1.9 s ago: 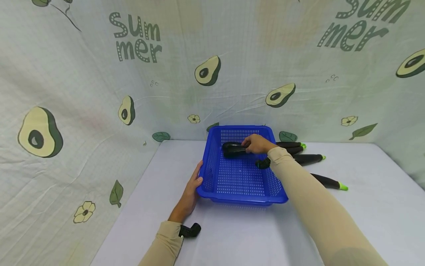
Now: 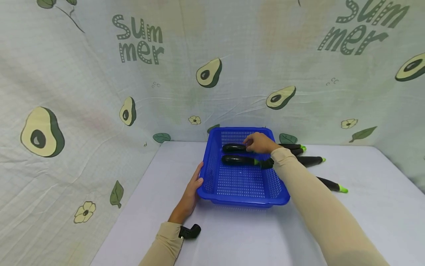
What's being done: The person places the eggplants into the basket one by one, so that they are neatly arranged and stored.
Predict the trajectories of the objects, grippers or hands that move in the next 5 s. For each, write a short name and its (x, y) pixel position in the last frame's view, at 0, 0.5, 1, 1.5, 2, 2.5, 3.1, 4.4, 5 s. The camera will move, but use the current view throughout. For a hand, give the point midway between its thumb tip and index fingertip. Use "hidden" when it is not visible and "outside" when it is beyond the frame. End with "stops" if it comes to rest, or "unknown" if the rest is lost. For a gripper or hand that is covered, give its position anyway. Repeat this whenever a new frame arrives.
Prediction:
right hand: (247, 148) (261, 139) (281, 143) (296, 154) (308, 160) (327, 168) (334, 173) (331, 181) (329, 183)

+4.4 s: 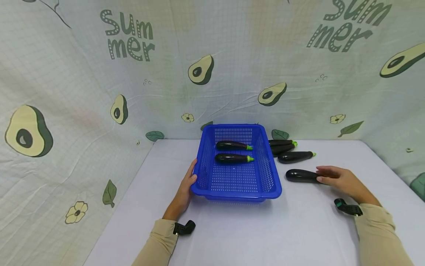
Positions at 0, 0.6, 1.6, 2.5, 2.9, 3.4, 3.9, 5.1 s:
dark purple eggplant: (309, 177) (308, 177) (308, 176) (308, 170) (306, 166) (304, 163) (302, 161) (294, 156)
right hand: (321, 174) (319, 176) (318, 177) (319, 172) (318, 170) (317, 168) (315, 166) (306, 161)

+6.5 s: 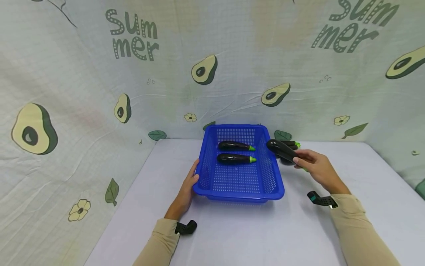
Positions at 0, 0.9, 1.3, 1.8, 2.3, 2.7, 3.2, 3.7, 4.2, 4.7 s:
dark purple eggplant: (286, 151) (279, 145) (276, 143) (272, 138) (268, 135) (263, 131) (255, 130) (251, 131) (248, 132) (243, 134)
right hand: (297, 156) (290, 149) (288, 147) (283, 142) (279, 139) (274, 135) (267, 133) (262, 132) (258, 133) (253, 135)

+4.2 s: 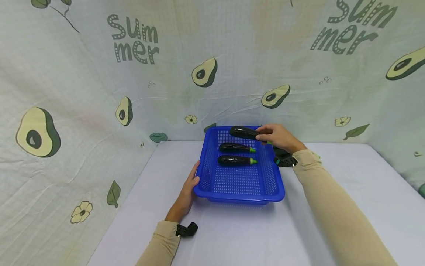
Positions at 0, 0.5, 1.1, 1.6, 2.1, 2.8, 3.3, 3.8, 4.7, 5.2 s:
dark purple eggplant: (248, 134) (243, 135) (238, 140) (237, 144) (235, 146) (235, 149) (235, 150) (236, 150) (237, 153) (237, 153)
right hand: (258, 134) (254, 137) (248, 140) (246, 142) (243, 144) (241, 147) (241, 149) (243, 149) (257, 133) (293, 141)

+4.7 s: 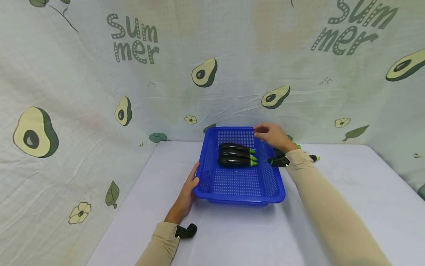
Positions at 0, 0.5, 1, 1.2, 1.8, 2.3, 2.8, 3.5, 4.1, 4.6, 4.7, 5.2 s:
right hand: (257, 133) (293, 142) (308, 153) (310, 154) (314, 157) (311, 157) (308, 157) (304, 160) stops

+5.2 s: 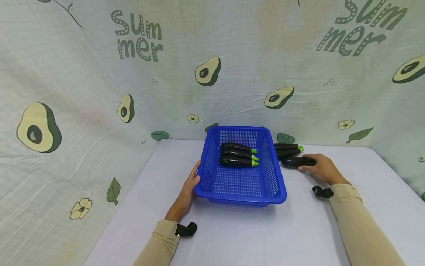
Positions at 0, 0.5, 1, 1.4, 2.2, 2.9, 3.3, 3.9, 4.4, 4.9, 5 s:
dark purple eggplant: (299, 162) (302, 160) (303, 158) (302, 155) (301, 150) (298, 146) (296, 145) (290, 147) (282, 150) (276, 149) (274, 148)
right hand: (305, 163) (307, 161) (308, 159) (309, 157) (307, 152) (305, 149) (303, 148) (297, 150) (290, 152) (283, 151) (281, 150)

